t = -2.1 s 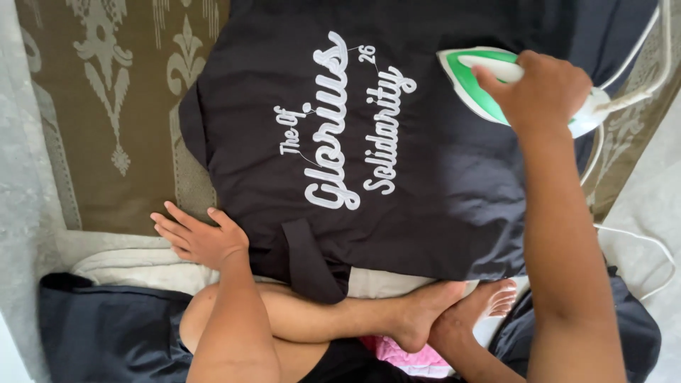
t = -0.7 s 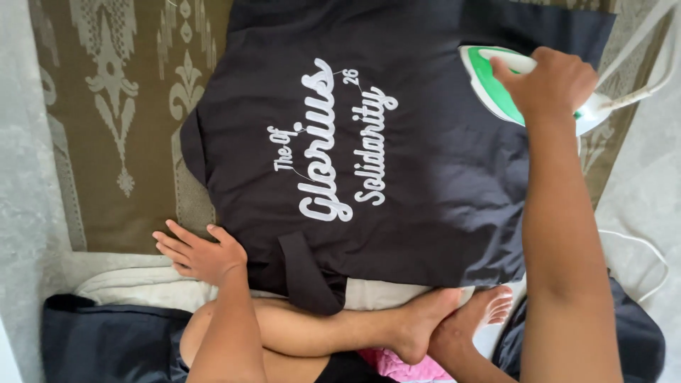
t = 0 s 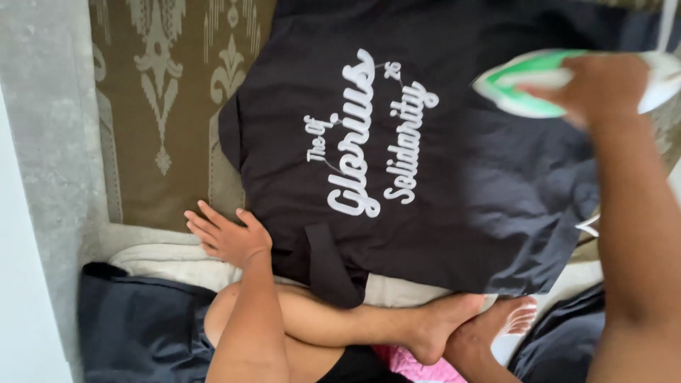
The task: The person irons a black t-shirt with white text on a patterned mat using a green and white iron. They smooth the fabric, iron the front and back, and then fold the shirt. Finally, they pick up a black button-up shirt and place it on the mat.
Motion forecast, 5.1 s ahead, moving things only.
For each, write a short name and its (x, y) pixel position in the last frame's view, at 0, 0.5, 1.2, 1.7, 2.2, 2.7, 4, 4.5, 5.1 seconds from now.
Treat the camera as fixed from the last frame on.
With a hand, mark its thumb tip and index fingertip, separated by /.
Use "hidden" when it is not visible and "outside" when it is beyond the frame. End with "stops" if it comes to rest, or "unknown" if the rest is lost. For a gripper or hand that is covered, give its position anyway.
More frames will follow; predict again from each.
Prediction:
green and white iron: (575, 83) (599, 74) (569, 76) (557, 94) (588, 133) (565, 171) (608, 128) (613, 106) (619, 79)
right hand: (515, 93)/(565, 82) (554, 69)/(606, 49) (522, 68)/(579, 53) (492, 106)/(544, 109) (524, 146)/(575, 148) (513, 176)/(561, 184) (573, 104)/(618, 118) unknown

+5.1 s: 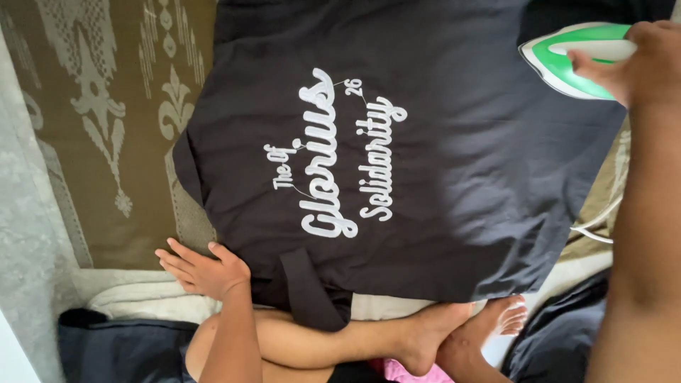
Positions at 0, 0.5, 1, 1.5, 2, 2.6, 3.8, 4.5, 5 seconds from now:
green and white iron: (606, 62) (571, 50) (404, 62) (316, 101) (302, 107) (304, 99) (486, 66) (608, 76) (579, 71)
left hand: (210, 244)/(167, 241) (210, 244)/(169, 242) (213, 244)/(170, 243) (223, 244)/(177, 243) (226, 244)/(180, 243) (224, 247)/(180, 245) (215, 246)/(172, 245) stops
right hand: (576, 52)/(629, 35) (511, 51)/(567, 29) (360, 79)/(393, 58) (274, 126)/(302, 107) (274, 143)/(276, 111) (263, 107)/(279, 83) (457, 40)/(478, 26) (606, 38)/(632, 42) (556, 45)/(604, 49)

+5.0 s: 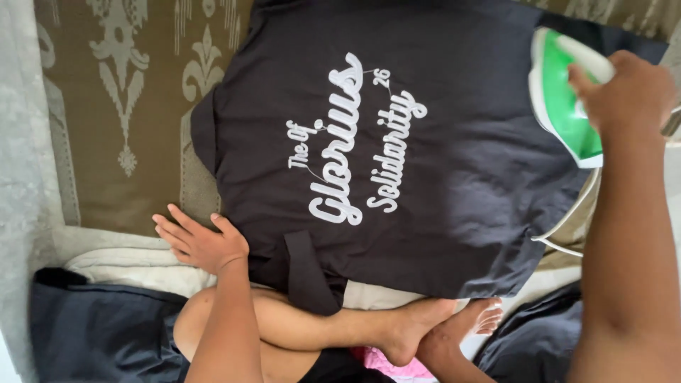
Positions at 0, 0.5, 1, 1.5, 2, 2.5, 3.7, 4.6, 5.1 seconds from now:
green and white iron: (580, 98) (568, 107) (580, 113) (603, 103) (608, 86) (534, 95) (411, 59) (598, 96) (609, 116)
right hand: (564, 72)/(603, 82) (534, 109)/(570, 118) (551, 108)/(590, 113) (586, 78)/(599, 89) (615, 50)/(606, 59) (498, 96)/(539, 87) (378, 25)/(418, 28) (614, 56)/(640, 95) (622, 80)/(644, 109)

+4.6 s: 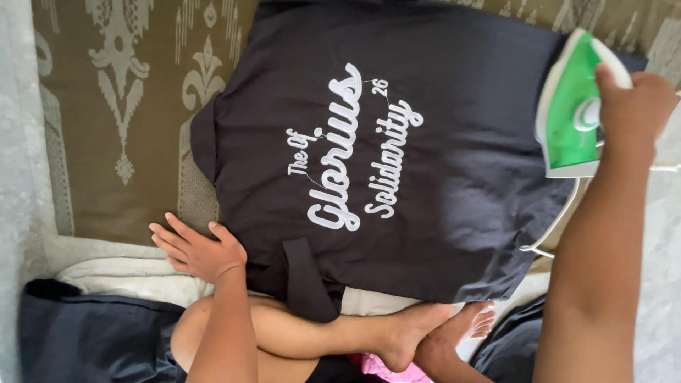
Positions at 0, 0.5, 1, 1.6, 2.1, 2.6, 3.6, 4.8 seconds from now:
green and white iron: (582, 106) (593, 126) (588, 131) (548, 127) (464, 128) (504, 162) (535, 107) (544, 107)
right hand: (597, 70)/(621, 107) (604, 93)/(625, 119) (598, 97)/(618, 125) (516, 120)/(548, 118) (425, 146)/(449, 126) (461, 166)/(503, 173) (507, 84)/(549, 85) (516, 103)/(557, 102)

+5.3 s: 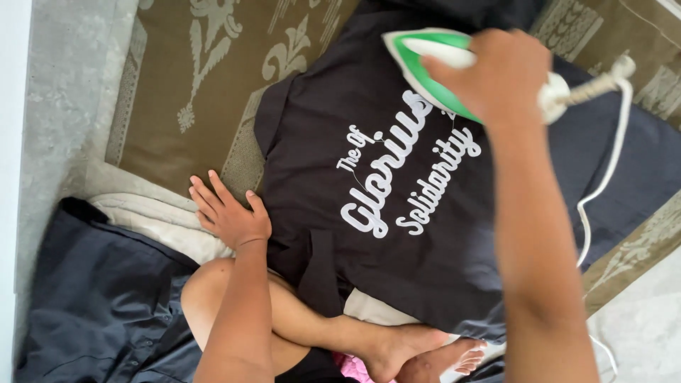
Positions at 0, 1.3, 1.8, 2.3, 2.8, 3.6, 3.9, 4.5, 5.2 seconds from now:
green and white iron: (468, 77) outside outside outside stops
black shirt with white lettering: (458, 186) (458, 186) (458, 186) (458, 186) (453, 175) (458, 223) (442, 258) (407, 270) (414, 246)
left hand: (248, 194)/(209, 173) (250, 189)/(216, 172) (257, 185)/(227, 168) (239, 187)/(207, 172) (257, 173)/(235, 155) (272, 255)/(258, 225) (244, 315)/(235, 274) (252, 353)/(218, 307) (303, 216)/(276, 192)
right hand: (424, 58)/(478, 77) outside outside (518, 257)/(542, 273) (401, 307)/(408, 291) (426, 350)/(425, 345) outside outside/(378, 369) (442, 334)/(441, 316)

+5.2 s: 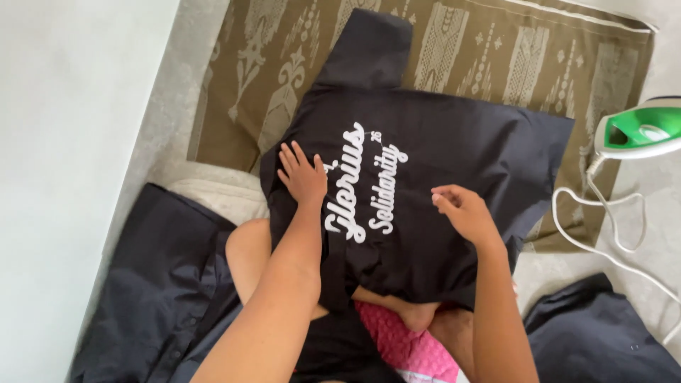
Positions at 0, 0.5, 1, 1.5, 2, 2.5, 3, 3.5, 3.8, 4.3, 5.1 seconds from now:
black shirt with white lettering: (410, 191) (410, 191) (413, 175) (412, 163) (412, 178) (413, 181) (410, 169) (408, 159) (412, 187) stops
right hand: (435, 198)/(433, 192) (427, 65)/(432, 57) (381, 9)/(391, 12) outside (409, 16)/(407, 8) (417, 24)/(420, 19) (388, 4)/outside outside (412, 31)/(419, 39) (406, 37)/(408, 33) (564, 132)/(568, 133)

